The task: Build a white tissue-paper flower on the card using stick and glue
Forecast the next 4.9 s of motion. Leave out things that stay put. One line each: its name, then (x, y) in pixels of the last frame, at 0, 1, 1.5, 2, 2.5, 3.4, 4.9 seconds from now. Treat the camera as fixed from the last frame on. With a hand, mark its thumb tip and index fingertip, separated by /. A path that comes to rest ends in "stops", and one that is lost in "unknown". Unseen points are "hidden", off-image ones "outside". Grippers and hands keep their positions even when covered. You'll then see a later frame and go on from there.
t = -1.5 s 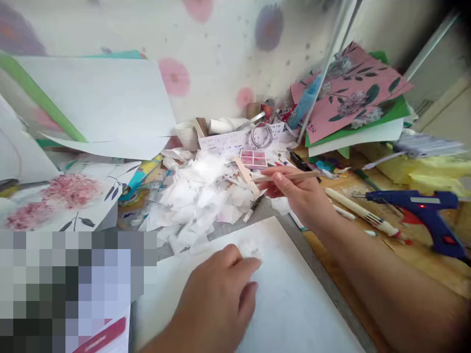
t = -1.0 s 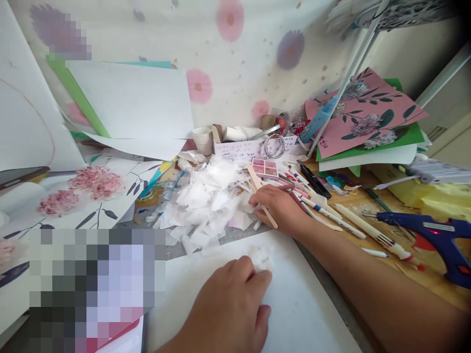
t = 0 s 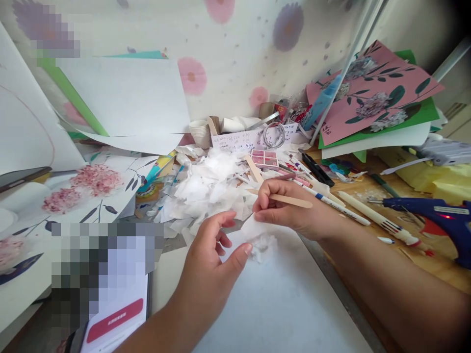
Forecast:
pointed wooden craft stick: (286, 200) (285, 220) (275, 226) (309, 193) (294, 205) (288, 234) (283, 222)
white tissue-paper piece: (252, 226) (257, 237) (260, 247) (262, 246) (260, 249) (265, 249) (265, 249)
left hand: (245, 239)/(233, 216) (255, 247)/(258, 256) (254, 246)/(257, 247) (254, 254)/(267, 236) (255, 256)/(267, 246) (253, 251)/(258, 246) (255, 270)/(269, 256)
right hand: (256, 217)/(268, 209) (273, 238)/(294, 255) (266, 244)/(268, 255) (292, 204)/(297, 210) (280, 218)/(283, 225) (280, 238)/(278, 238) (267, 236)/(272, 248)

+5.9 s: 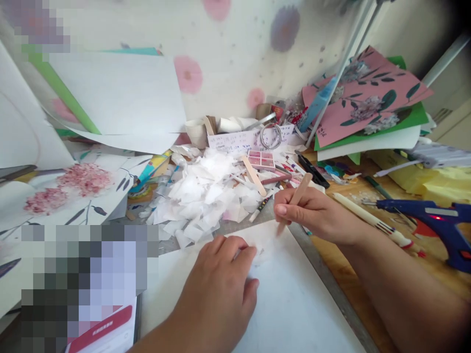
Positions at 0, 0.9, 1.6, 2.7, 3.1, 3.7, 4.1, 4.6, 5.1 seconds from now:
pointed wooden craft stick: (294, 202) (269, 180) (275, 208) (280, 223) (289, 205) (273, 224) (274, 217) (282, 196) (226, 200)
white tissue-paper piece: hidden (258, 203) (266, 234) (261, 246) (262, 252) stops
left hand: (247, 275)/(258, 257) (245, 279)/(258, 260) (245, 276)/(257, 258) (247, 275)/(258, 257) (241, 275)/(254, 258) (245, 279)/(266, 268) (244, 279)/(265, 273) (247, 283)/(264, 275) (248, 283)/(260, 273)
right hand: (275, 207)/(285, 225) (261, 206)/(270, 208) (266, 221)/(269, 229) (264, 237)/(276, 249) (273, 214)/(280, 224) (262, 236)/(273, 248) (262, 228)/(271, 237) (267, 198)/(265, 211) (233, 207)/(222, 203)

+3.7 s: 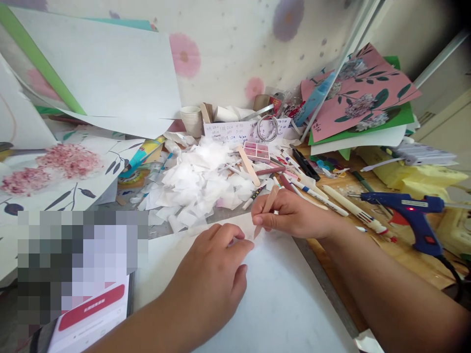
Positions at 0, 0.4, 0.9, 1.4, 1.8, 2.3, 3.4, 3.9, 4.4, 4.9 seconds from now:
pointed wooden craft stick: (266, 211) (267, 205) (276, 183) (220, 189) (249, 171) (263, 213) (285, 186) (268, 213) (263, 215) (261, 207)
white tissue-paper piece: hidden hidden hidden hidden (229, 186) (247, 225) (249, 238) stops
left hand: (237, 262)/(257, 252) (235, 262)/(256, 257) (238, 265)/(255, 258) (239, 265)/(251, 257) (236, 257)/(249, 251) (239, 236)/(236, 227) (228, 260)/(255, 252) (230, 258)/(253, 251) (225, 248)/(244, 247) (226, 246)/(244, 241)
right hand: (255, 221)/(265, 233) (255, 214)/(263, 224) (261, 185)/(259, 198) (227, 195)/(216, 192) (235, 191)/(246, 190) (261, 231)/(274, 231) (267, 189)/(269, 212) (250, 224)/(274, 240) (246, 227)/(256, 239) (244, 223)/(254, 237)

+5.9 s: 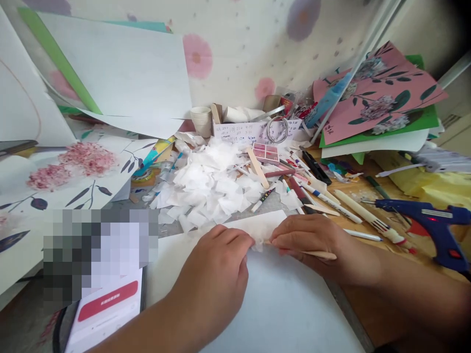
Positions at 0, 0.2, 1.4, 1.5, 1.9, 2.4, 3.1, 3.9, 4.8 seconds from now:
pointed wooden craft stick: (309, 253) (308, 256) (317, 239) (323, 248) (340, 277) (340, 272) (382, 244) (291, 230) (288, 244)
left hand: (237, 257)/(256, 255) (238, 259)/(255, 256) (270, 272)/(268, 284) (269, 273)/(265, 285) (256, 296)/(268, 298) (268, 291)/(270, 300) unknown
right hand: (285, 253)/(274, 256) (286, 250)/(274, 257) (307, 240)/(297, 249) (305, 252)/(298, 270) (313, 285)/(300, 287) (318, 275)/(306, 274) (354, 246)/(342, 271) (292, 241)/(277, 238) (291, 250)/(266, 233)

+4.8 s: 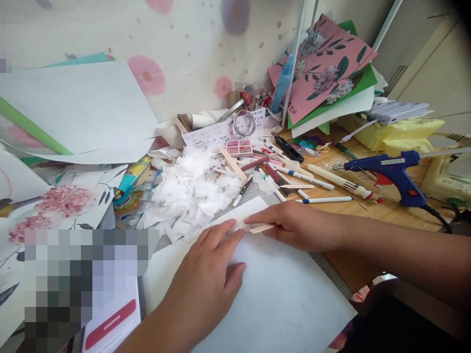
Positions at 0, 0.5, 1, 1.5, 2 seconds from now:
pointed wooden craft stick: (263, 228) (263, 242) (273, 201) (290, 211) (290, 211)
left hand: (236, 260)/(243, 233) (232, 255)/(239, 227) (230, 254)/(241, 236) (239, 265)/(256, 239) (245, 261)/(248, 229)
right hand: (268, 232)/(245, 224) (274, 237)/(244, 235) (272, 215)/(257, 210) (320, 212)/(301, 199) (405, 180)/(408, 175)

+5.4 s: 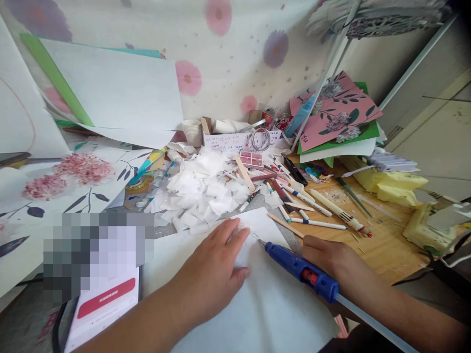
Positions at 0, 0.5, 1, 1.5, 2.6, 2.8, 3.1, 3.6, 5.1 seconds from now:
blue hot glue gun: hidden hidden (302, 272) (300, 272) (293, 234) (292, 228) (298, 227) (383, 201) (355, 213)
left hand: (242, 266)/(247, 231) (242, 266)/(248, 231) (242, 267)/(248, 231) (242, 267)/(248, 232) (243, 268)/(249, 233) (243, 268)/(249, 232) (240, 271)/(248, 232) (245, 258)/(251, 230) (239, 248)/(248, 237)

